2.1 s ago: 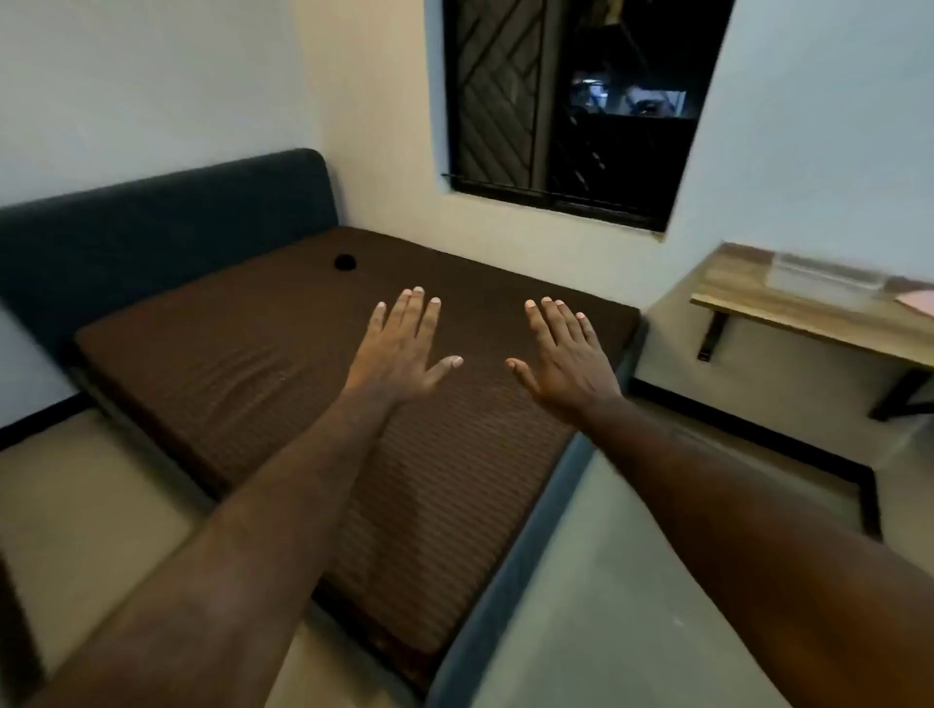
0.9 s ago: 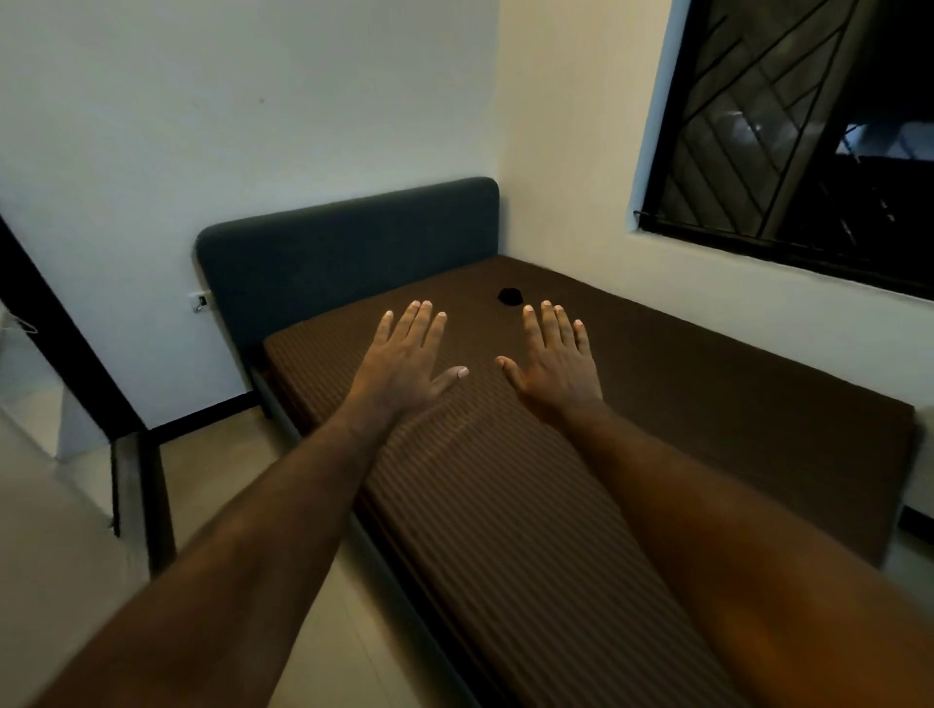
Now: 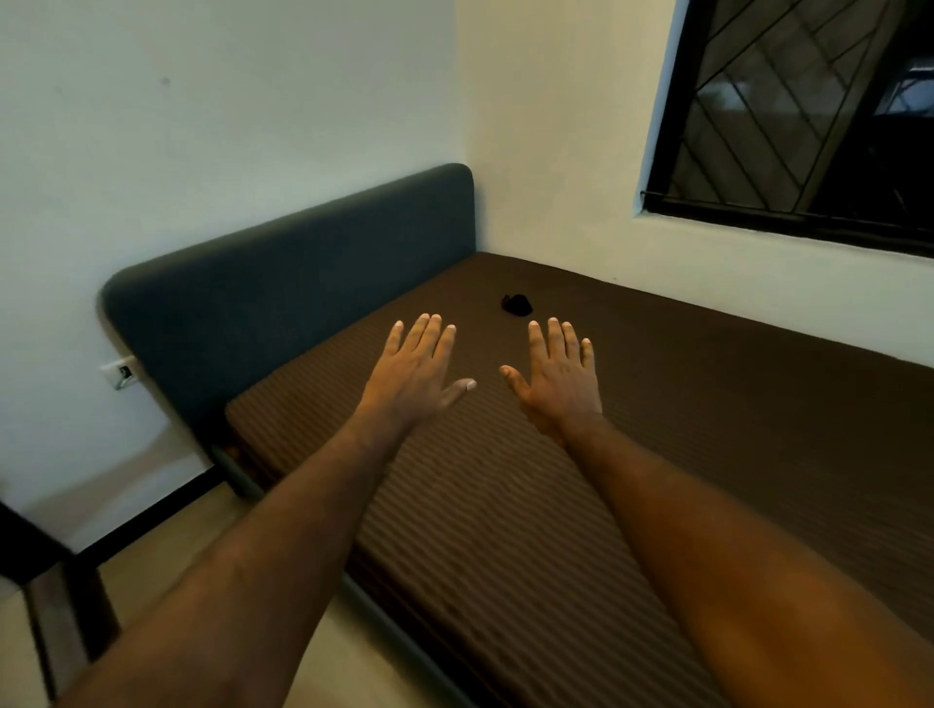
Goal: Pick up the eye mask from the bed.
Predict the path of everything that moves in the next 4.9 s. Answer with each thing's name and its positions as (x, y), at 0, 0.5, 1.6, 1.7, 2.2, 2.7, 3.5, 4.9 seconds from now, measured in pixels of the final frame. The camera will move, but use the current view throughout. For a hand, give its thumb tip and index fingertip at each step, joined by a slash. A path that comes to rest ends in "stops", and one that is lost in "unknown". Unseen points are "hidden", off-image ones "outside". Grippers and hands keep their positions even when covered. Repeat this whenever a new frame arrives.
left hand: (472, 377)/(449, 322) (436, 289)/(425, 250) (392, 268)/(399, 242) (390, 264)/(399, 242) (360, 262)/(375, 247) (367, 251)/(378, 236) (465, 277)/(469, 264) (486, 337)/(491, 318)
right hand: (504, 366)/(533, 322) (462, 293)/(492, 261) (403, 266)/(436, 251) (400, 263)/(433, 252) (364, 268)/(395, 262) (381, 255)/(410, 249) (477, 289)/(498, 283) (522, 307)/(521, 311)

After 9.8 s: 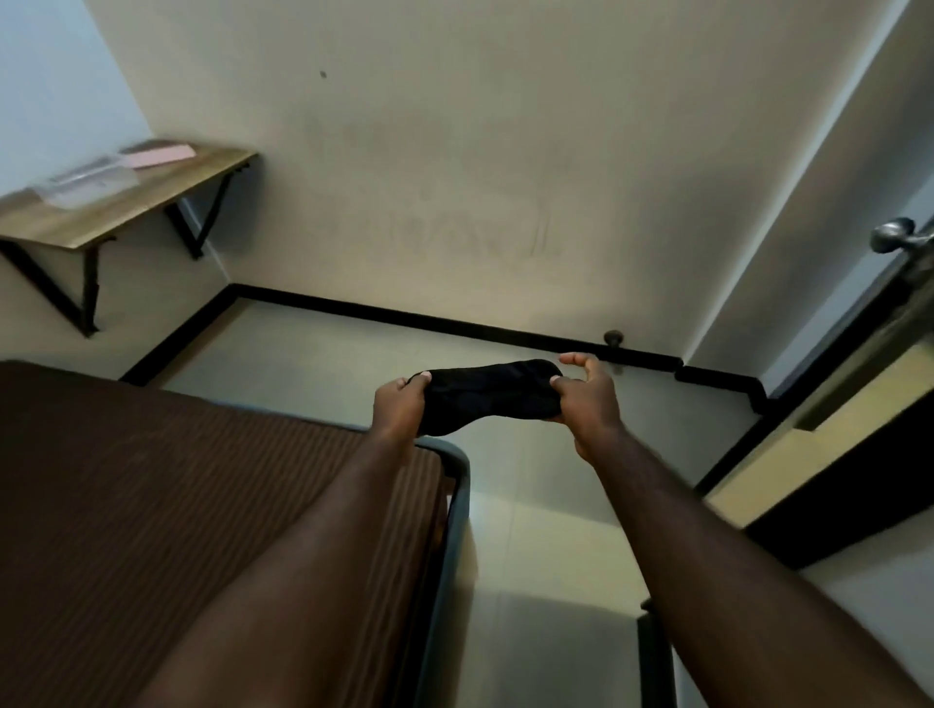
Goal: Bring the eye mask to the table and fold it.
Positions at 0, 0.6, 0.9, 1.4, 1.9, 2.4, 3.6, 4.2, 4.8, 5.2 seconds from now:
black eye mask: (492, 393) (518, 265) (499, 238) (429, 185) (351, 164) (264, 147) (121, 174) (121, 185) stops
clear plastic box: (86, 181) (86, 181) (86, 181) (86, 181) (86, 181) (86, 181) (86, 181) (86, 181) (61, 170) (55, 167)
left hand: (429, 374)/(429, 394) (477, 261)/(480, 267) (462, 239)/(462, 247) (396, 189)/(398, 196) (320, 175)/(322, 180) (233, 156)/(237, 165) (91, 184)/(91, 189) (95, 197)/(92, 201) (28, 176)/(25, 184) (73, 186)/(71, 187)
right hand: (555, 380)/(557, 359) (548, 272)/(547, 258) (531, 238)/(531, 234) (452, 175)/(452, 181) (370, 156)/(372, 156) (280, 140)/(282, 148) (141, 168)/(142, 170) (142, 178)/(143, 179) (96, 149)/(103, 157) (132, 170)/(145, 175)

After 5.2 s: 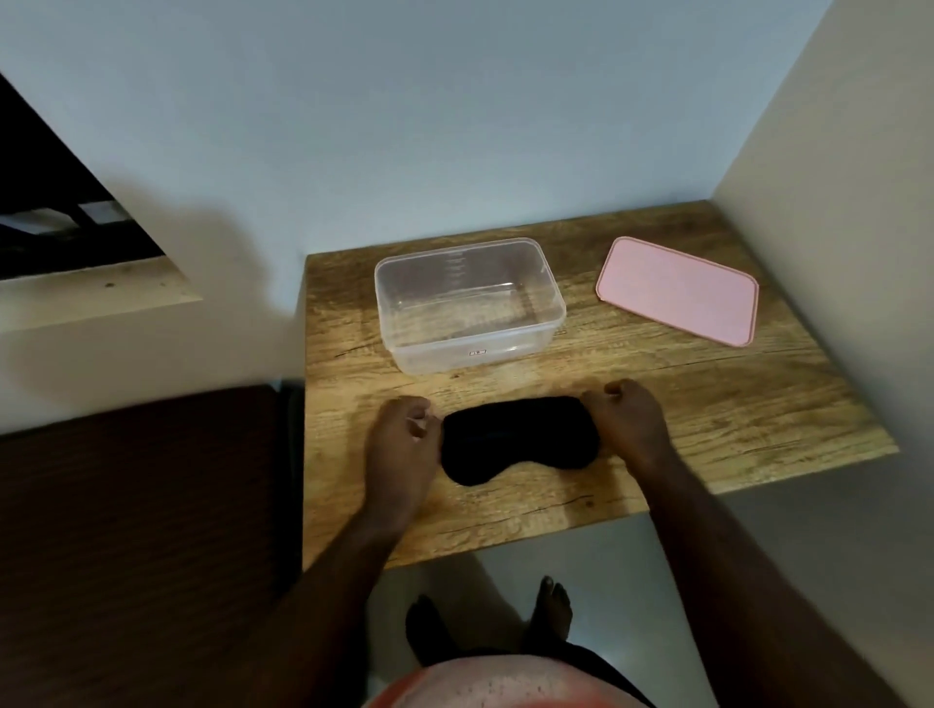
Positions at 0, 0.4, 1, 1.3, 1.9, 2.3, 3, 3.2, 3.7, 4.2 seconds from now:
black eye mask: (518, 435) (523, 425) (478, 439) (464, 442) (460, 438) (458, 437) (476, 437) (486, 428) (513, 409) (486, 417)
left hand: (433, 413)/(432, 407) (517, 444)/(514, 439) (458, 423)/(456, 414) (437, 428)/(443, 422) (442, 423)/(440, 416) (440, 428)/(434, 426) (451, 432)/(445, 426) (442, 434)/(446, 437) (466, 424)/(450, 423) (425, 396)/(422, 407)
right hand: (583, 387)/(597, 396) (570, 407)/(587, 414) (511, 412)/(501, 412) (483, 427)/(479, 416) (472, 435)/(477, 407) (450, 455)/(469, 406) (500, 427)/(498, 425) (519, 415)/(516, 413) (569, 392)/(566, 389) (556, 401)/(546, 408)

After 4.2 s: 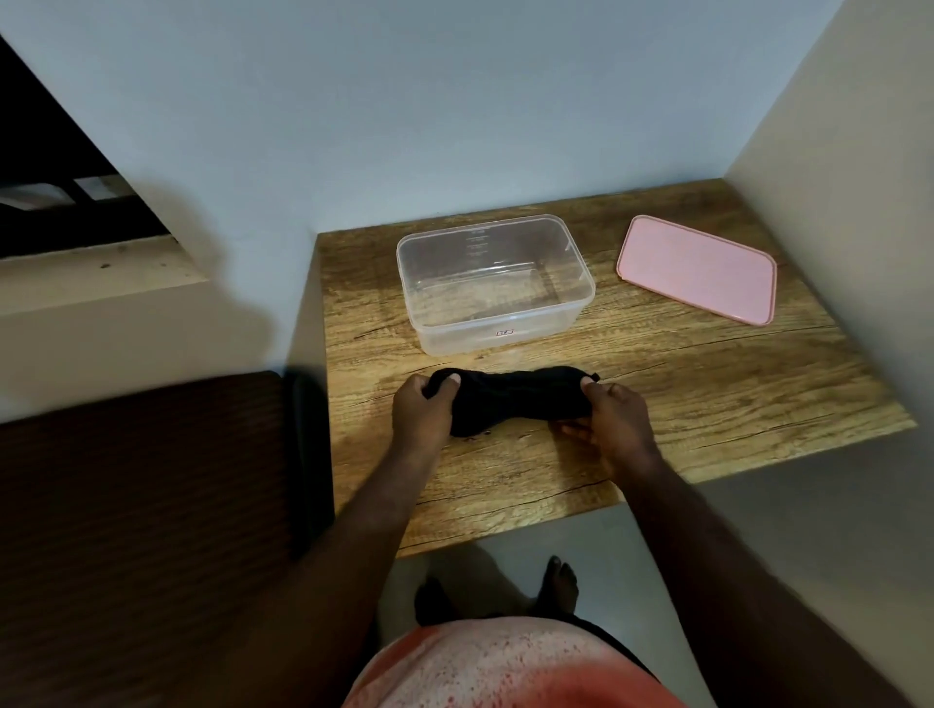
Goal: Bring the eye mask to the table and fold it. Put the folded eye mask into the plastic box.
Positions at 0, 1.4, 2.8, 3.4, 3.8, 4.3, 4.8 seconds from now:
black eye mask: (515, 397) (486, 380) (502, 368) (519, 367) (499, 351) (497, 328) (467, 273)
left hand: (452, 377)/(449, 388) (465, 351)/(468, 377) (485, 388)/(482, 344) (484, 302)/(482, 328) (466, 292)/(466, 314) (455, 309)/(476, 294) (437, 283)/(441, 247)
right hand: (586, 380)/(574, 388) (503, 392)/(504, 371) (508, 375)/(527, 338) (534, 342)/(527, 336) (530, 294)/(509, 324) (536, 287)/(541, 280) (494, 280)/(487, 256)

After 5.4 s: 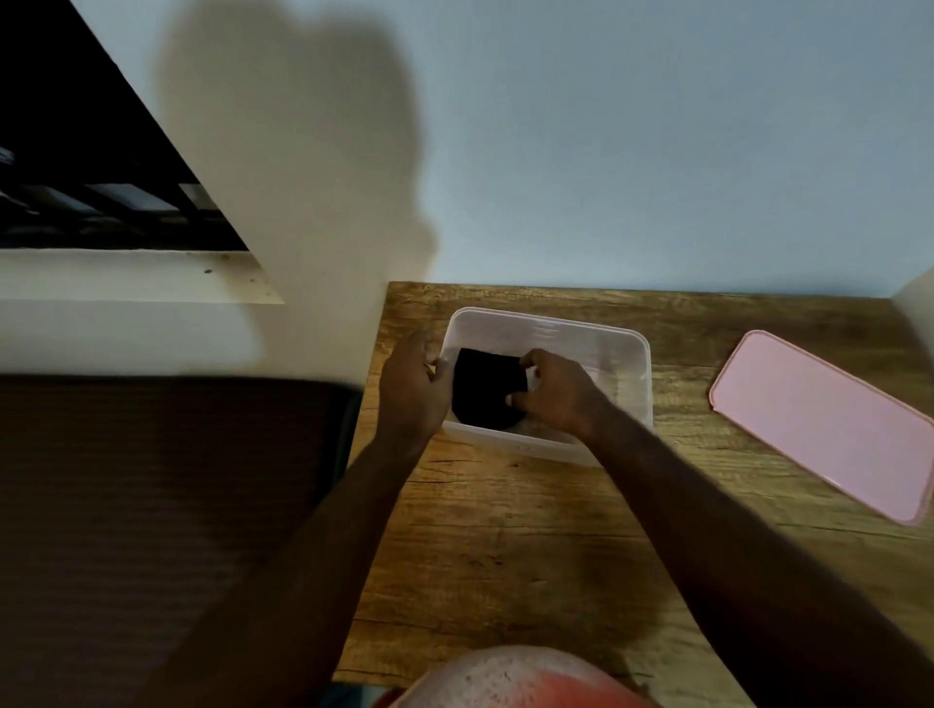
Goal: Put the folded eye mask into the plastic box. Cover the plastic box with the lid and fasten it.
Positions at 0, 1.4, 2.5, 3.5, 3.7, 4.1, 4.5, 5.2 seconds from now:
black eye mask: (487, 388) (467, 405) (482, 392) (482, 392) (482, 392) (482, 392) (482, 392) hidden
clear plastic box: (547, 382) (548, 384) (520, 381) stops
pink plastic lid: (827, 423) (827, 423) (827, 423) (797, 426) (732, 407) (775, 388) (608, 267) (541, 393)
left hand: (447, 358)/(439, 333) (440, 373)/(436, 349) (681, 432)/(688, 405) (662, 430)/(692, 386) (676, 417)/(701, 385) (652, 332)/(663, 317) (460, 210)/(461, 202) (435, 344)/(434, 366)
right hand: (509, 400)/(517, 366) (460, 425)/(454, 385) (723, 404)/(731, 393) (741, 442)/(736, 417) (738, 439)/(728, 428) (727, 375)/(756, 349) (747, 271)/(790, 226) (641, 346)/(640, 331)

